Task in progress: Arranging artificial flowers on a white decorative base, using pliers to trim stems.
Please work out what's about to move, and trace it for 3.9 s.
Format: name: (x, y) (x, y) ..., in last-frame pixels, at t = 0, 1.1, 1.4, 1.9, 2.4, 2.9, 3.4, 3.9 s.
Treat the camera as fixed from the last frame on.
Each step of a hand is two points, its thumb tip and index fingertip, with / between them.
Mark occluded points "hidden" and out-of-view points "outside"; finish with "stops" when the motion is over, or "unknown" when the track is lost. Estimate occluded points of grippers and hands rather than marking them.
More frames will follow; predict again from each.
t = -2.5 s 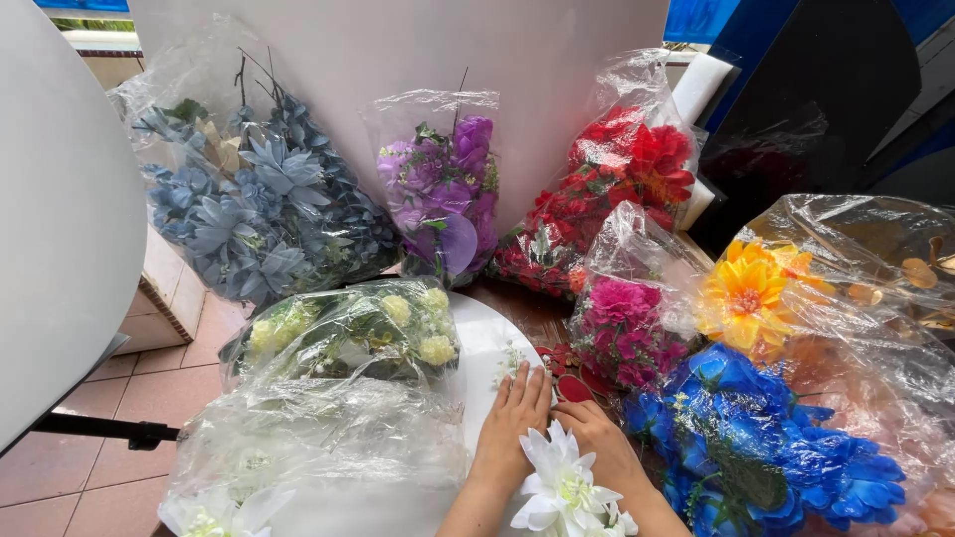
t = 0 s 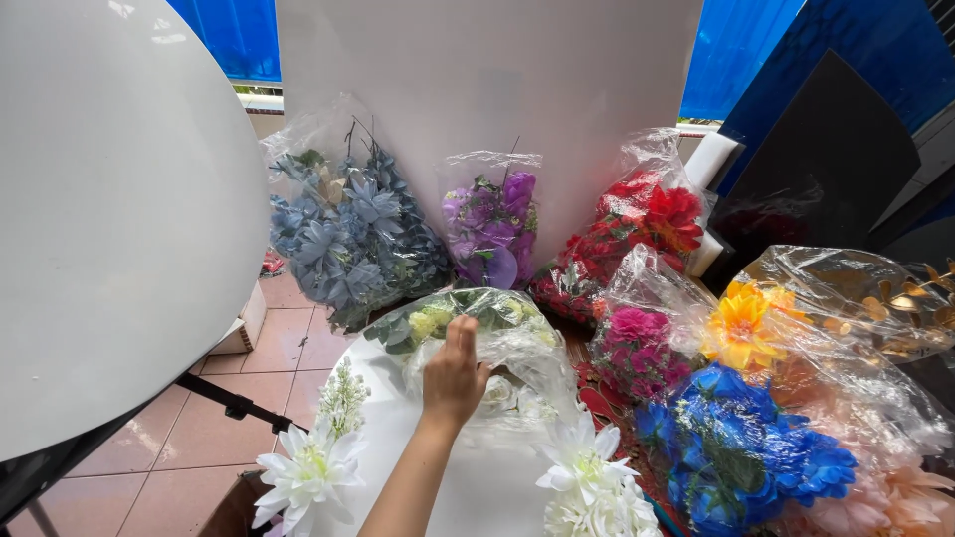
clear plastic bag of white and cream flowers: (475, 358) (455, 334) (460, 341) (469, 342) (450, 348) (449, 353) stops
left hand: (489, 359)/(475, 330) (462, 364)/(464, 355) (423, 368)/(425, 329) (412, 349)/(419, 332) (437, 359)/(459, 349) (462, 370)/(468, 367) (483, 369)/(492, 368) (452, 350)/(451, 367)

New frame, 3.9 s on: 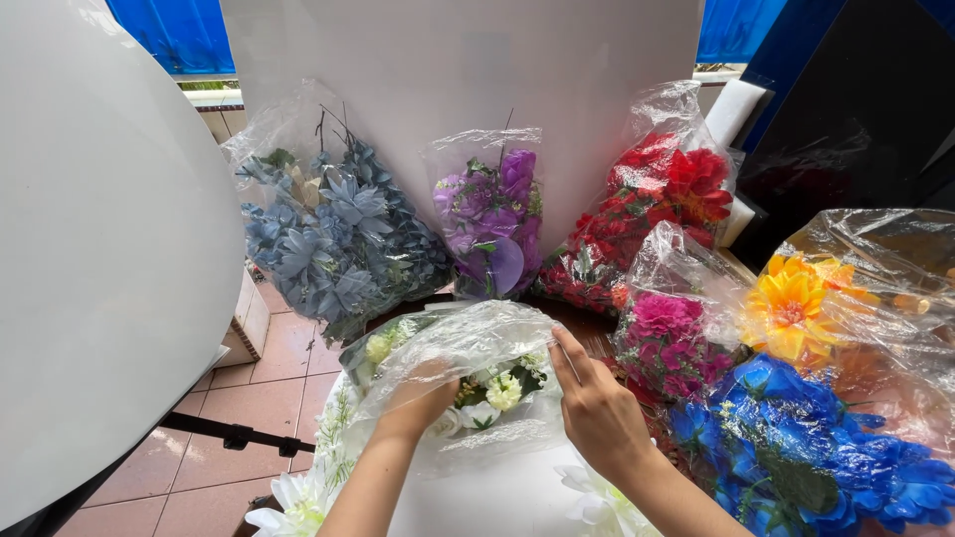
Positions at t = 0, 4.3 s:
small pale yellow flower: (504, 391) outside
left hand: (457, 369)/(458, 386) outside
right hand: (578, 387)/(554, 342) outside

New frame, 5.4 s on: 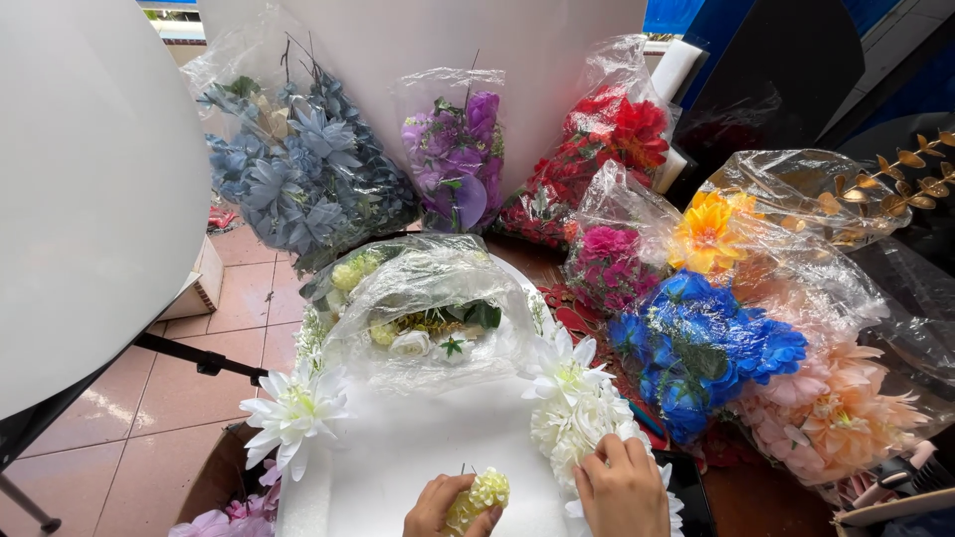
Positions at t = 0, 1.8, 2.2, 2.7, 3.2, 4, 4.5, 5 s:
small pale yellow flower: (480, 497) hidden (371, 488) stops
small white ruffled flower: hidden (390, 441) (376, 440) (372, 435) (365, 432) (349, 451) (340, 458) (335, 462)
left hand: (497, 511)/(478, 481) (490, 494)/(467, 479) (332, 438)/(320, 414) (312, 430)/(308, 394) (304, 442)/(306, 430) (291, 441)/(297, 430) (298, 440)/(299, 426) (303, 432)/(297, 430)
right hand: (574, 476)/(591, 472) (406, 437)/(370, 429) (378, 442)/(365, 429) (370, 442)/(360, 423) (368, 428)/(358, 419) (360, 447)/(349, 432) (357, 452)/(339, 440) (350, 453)/(338, 453)

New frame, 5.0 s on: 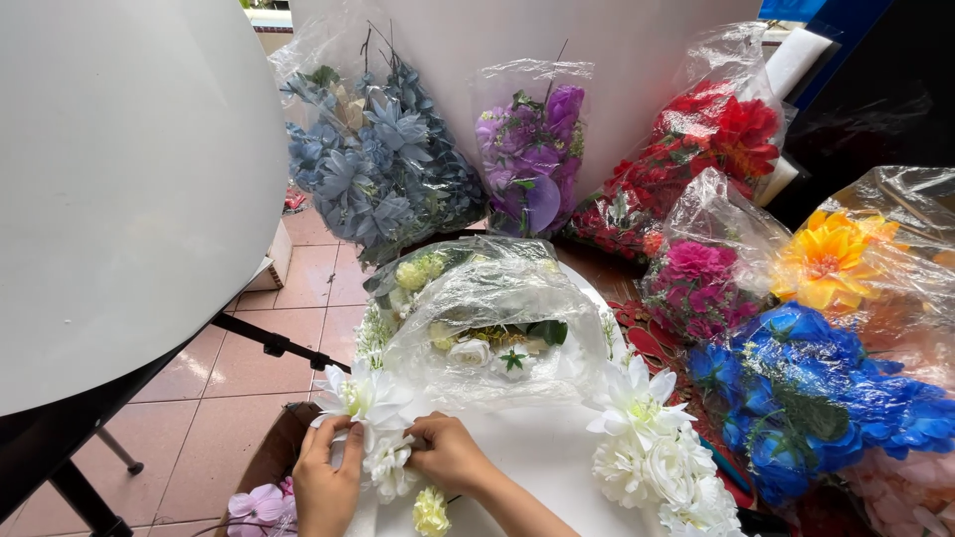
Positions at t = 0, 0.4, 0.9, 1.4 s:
small white ruffled flower: (389, 462) (410, 456) (399, 455) (384, 457)
right hand: (405, 455)/(393, 453) (427, 453)/(409, 452) (414, 450)/(402, 454) (391, 453)/(396, 435)

